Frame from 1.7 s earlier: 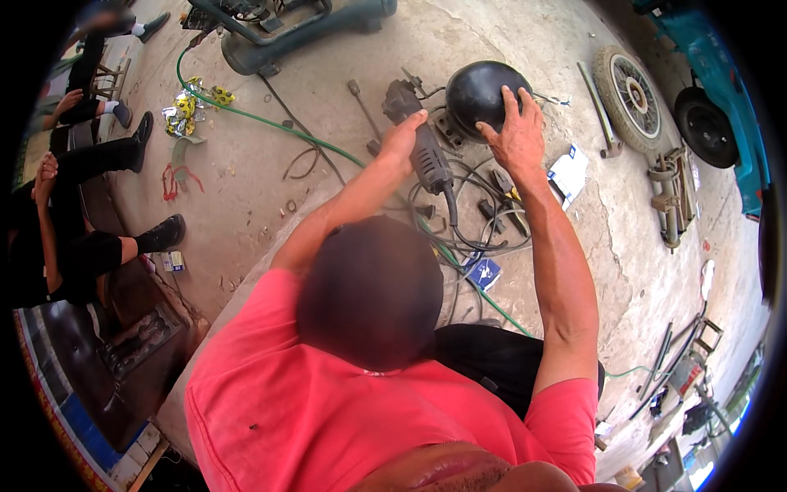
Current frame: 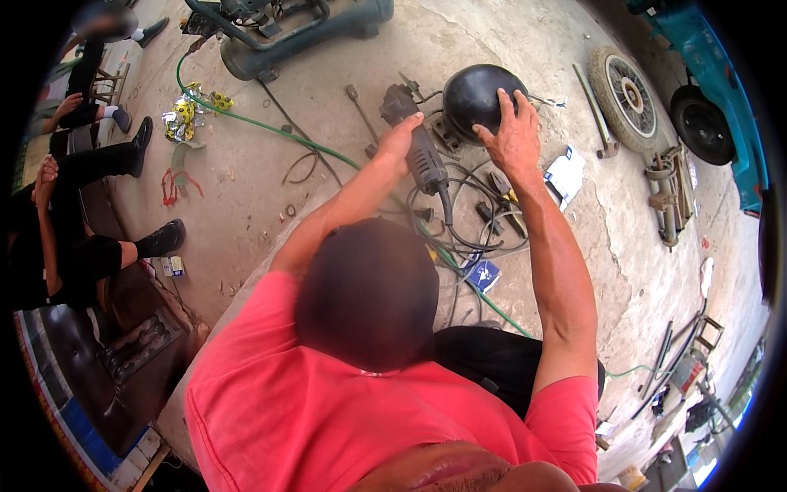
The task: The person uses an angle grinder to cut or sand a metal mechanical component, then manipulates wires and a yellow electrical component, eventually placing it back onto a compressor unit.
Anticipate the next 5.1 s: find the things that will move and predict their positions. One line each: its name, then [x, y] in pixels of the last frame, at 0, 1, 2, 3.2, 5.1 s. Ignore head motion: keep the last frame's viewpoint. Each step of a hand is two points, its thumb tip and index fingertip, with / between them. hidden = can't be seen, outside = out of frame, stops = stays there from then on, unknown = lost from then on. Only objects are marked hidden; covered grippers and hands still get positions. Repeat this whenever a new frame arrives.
dark grey angle grinder: [413, 138] [412, 137] [383, 135] [378, 145] [568, 161]
left hand: [419, 113]/[419, 123] [419, 112]/[419, 122] [378, 111]/[391, 122] [369, 125]/[393, 139] [455, 215]/[459, 207]

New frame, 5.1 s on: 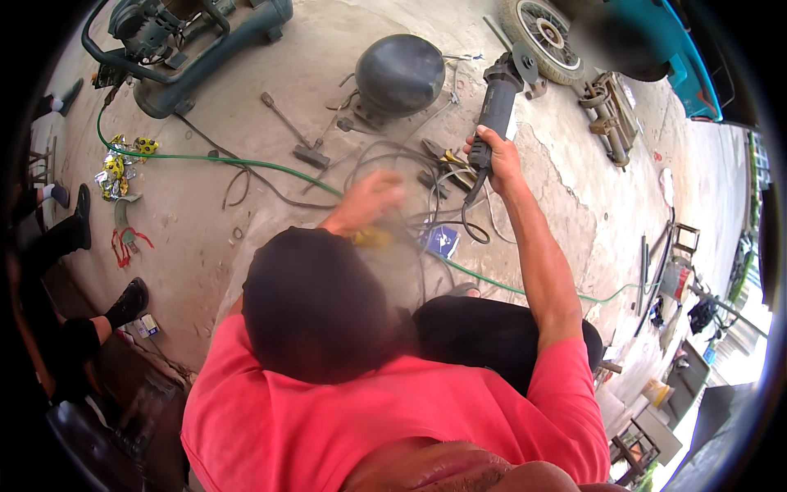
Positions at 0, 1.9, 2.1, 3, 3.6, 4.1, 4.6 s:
dark grey angle grinder: [498, 108] [518, 166] stops
yellow extension socket: [371, 236] [371, 236] [371, 236] [369, 196] [354, 197] [355, 191] [285, 188]
black plug with cord: hidden [405, 237] [403, 234] [391, 202] [376, 211] [376, 206] hidden
left hand: [398, 190]/[400, 181] [339, 198]/[339, 194] [343, 196]/[343, 194] [357, 186]/[357, 184] [347, 171]/[360, 178] [343, 169]/[354, 178] [286, 175]/[298, 180]
right hand: [481, 128]/[475, 132] [434, 213]/[444, 212] [403, 249]/[403, 226] [378, 198]/[387, 209] [373, 215]/[391, 220] [365, 212]/[387, 215] [375, 250]/[389, 246]

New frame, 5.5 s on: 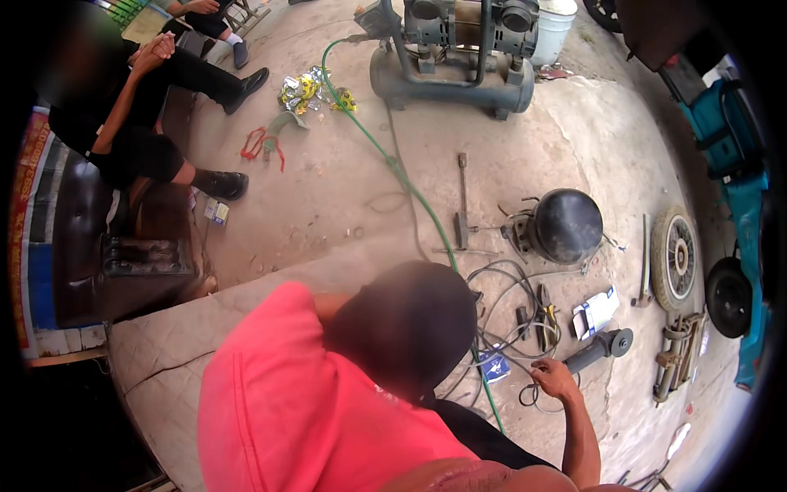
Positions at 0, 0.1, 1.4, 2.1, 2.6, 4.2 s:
left hand: [451, 318]/[448, 309] [449, 317]/[446, 308] [435, 313]/[431, 305] [434, 309]/[430, 303] [432, 307]/[428, 302] [434, 300]/[430, 296]
right hand: [531, 373]/[535, 367] [534, 368]/[537, 363] [538, 360]/[540, 358] stops

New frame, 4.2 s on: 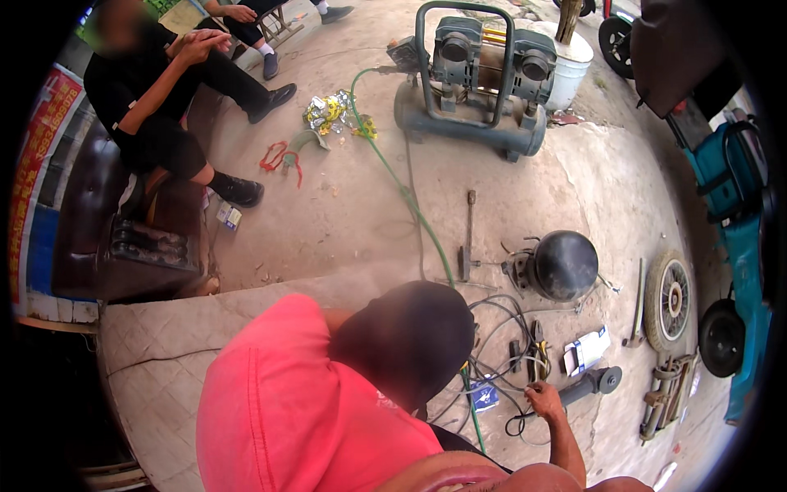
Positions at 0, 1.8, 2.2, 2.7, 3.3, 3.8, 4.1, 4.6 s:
yellow extension socket: [465, 367] [465, 367] [465, 367] [461, 353] [501, 337] [510, 331] [487, 336] [474, 299]
left hand: [429, 328]/[426, 324] [449, 331]/[447, 332] [452, 333]/[449, 333] [449, 322]/[448, 324] [450, 331]/[451, 327] [481, 333]/[487, 321] [475, 329]/[478, 328] [465, 281]/[476, 294]
right hand: [528, 390]/[530, 390] [540, 385]/[543, 387] [515, 377]/[518, 379] [460, 377]/[470, 362] [488, 344]/[487, 349] [511, 330]/[488, 329] [476, 337]/[464, 344] [430, 364]/[439, 352]

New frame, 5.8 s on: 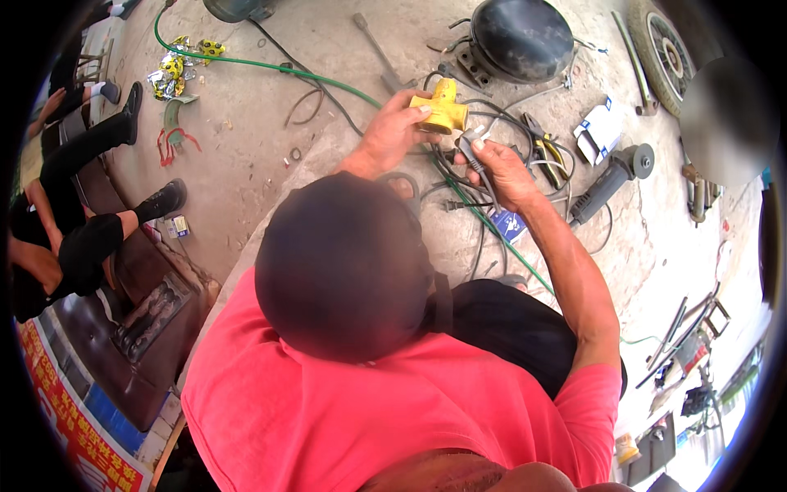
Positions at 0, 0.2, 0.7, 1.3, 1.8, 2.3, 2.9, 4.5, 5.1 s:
yellow extension socket: [439, 109] [440, 109] [451, 132] [453, 145] [454, 128] [463, 137] [455, 133] [459, 133] [461, 130]
grey plug with cord: [469, 144] [471, 151] [481, 134] [482, 141] [501, 137] [491, 141] [488, 142] [478, 150] [467, 151]
left hand: [422, 99]/[433, 97] [424, 96]/[425, 96] [444, 149]/[439, 118] [458, 169]/[463, 133] [461, 158]/[463, 116] [468, 163]/[476, 128] [459, 158]/[466, 124] [473, 158]/[476, 133] [474, 146]/[478, 137]
right hand: [473, 142]/[459, 150] [474, 149]/[467, 169] [466, 144]/[477, 154] [469, 146]/[468, 161] [514, 125]/[476, 165] [512, 127]/[486, 174] [505, 134]/[487, 165] [489, 145]/[460, 147] [474, 154]/[460, 140]

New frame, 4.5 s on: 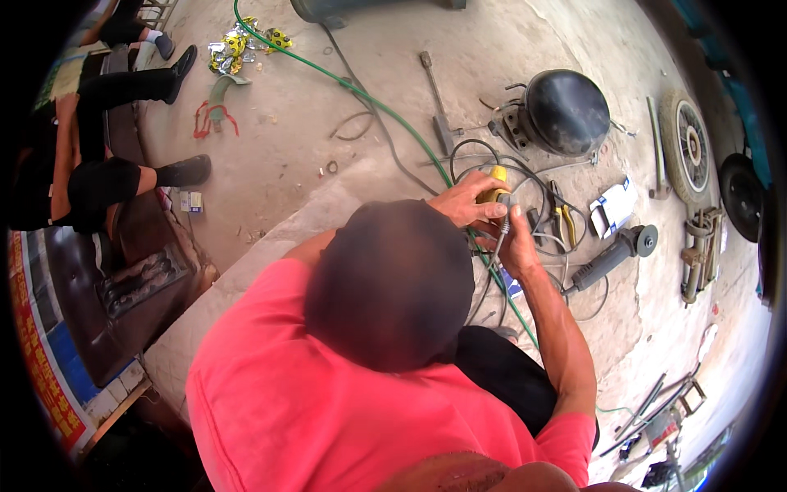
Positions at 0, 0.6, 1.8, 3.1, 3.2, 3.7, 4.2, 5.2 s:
yellow extension socket: [494, 188] [496, 186] [487, 192] [482, 198] [483, 198] [490, 199] stops
grey plug with cord: [505, 207] [497, 206] [484, 213] [479, 217] [480, 218] [484, 217] stops
left hand: [500, 213]/[506, 191] [504, 202]/[507, 194] [492, 196]/[494, 202] [485, 197]/[490, 205] [486, 198]/[490, 206] [474, 172]/[478, 171] [497, 78]/[498, 93] [501, 70]/[503, 93]
right hand: [516, 204]/[488, 200] [504, 210]/[490, 194] [492, 206]/[485, 199] [490, 207]/[477, 203] [490, 207]/[477, 202] [487, 211]/[490, 206] stops

